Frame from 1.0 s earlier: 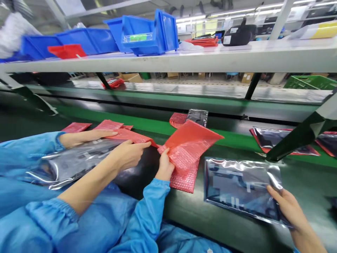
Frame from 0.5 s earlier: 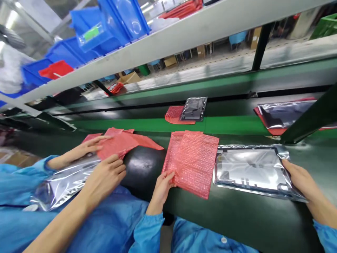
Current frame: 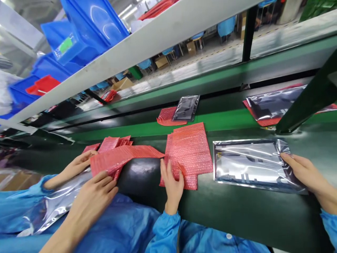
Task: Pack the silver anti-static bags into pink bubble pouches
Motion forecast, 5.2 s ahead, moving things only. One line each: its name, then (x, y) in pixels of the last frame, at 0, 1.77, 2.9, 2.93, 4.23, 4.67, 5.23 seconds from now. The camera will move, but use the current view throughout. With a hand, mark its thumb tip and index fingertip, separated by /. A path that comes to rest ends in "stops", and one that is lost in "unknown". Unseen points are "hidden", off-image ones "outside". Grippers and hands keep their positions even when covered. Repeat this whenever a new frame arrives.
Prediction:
pink bubble pouch: (191, 150) (204, 156) (205, 155) (204, 155) (201, 151) (203, 156) (196, 150)
silver anti-static bag: (254, 164) hidden (282, 206) (281, 205) (261, 181) (264, 180) (243, 194)
left hand: (183, 172)/(182, 161) (219, 174)/(221, 180) (223, 186)/(227, 177) (223, 185)/(228, 177) (210, 185)/(214, 192) (225, 188)/(227, 199) (208, 177)/(207, 173)

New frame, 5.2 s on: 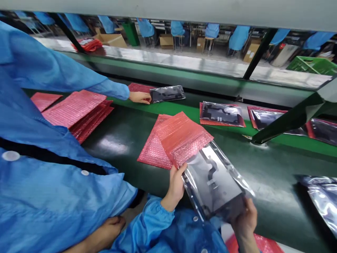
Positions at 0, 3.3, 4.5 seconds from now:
pink bubble pouch: (183, 138) (212, 143) (167, 143)
silver anti-static bag: (215, 181) (174, 109) (174, 109)
left hand: (188, 163)/(186, 161) (173, 150)/(179, 165) (159, 161)/(152, 153)
right hand: (243, 193)/(232, 182) (242, 160)/(242, 164) (209, 115)/(211, 117)

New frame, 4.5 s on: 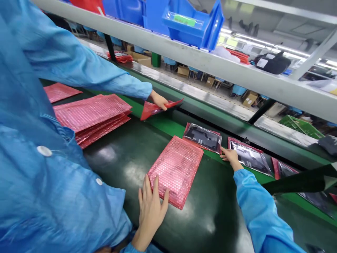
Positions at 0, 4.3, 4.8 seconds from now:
pink bubble pouch: (176, 169) (198, 171) (200, 171)
left hand: (164, 189)/(157, 177) (200, 204)/(201, 207) (199, 188)/(199, 192)
right hand: (219, 148)/(220, 150) outside outside

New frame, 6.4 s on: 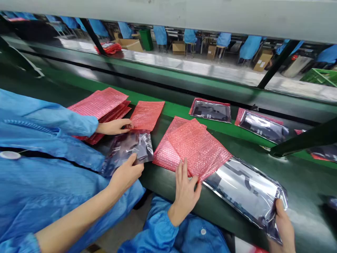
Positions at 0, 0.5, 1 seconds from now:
pink bubble pouch: (199, 149) (204, 148) (193, 143)
silver anti-static bag: (246, 191) (247, 182) (212, 198)
left hand: (196, 180)/(197, 181) (209, 195)/(211, 192) (184, 167)/(182, 162)
right hand: (271, 197)/(265, 196) (264, 194)/(256, 188) (257, 208)/(237, 201)

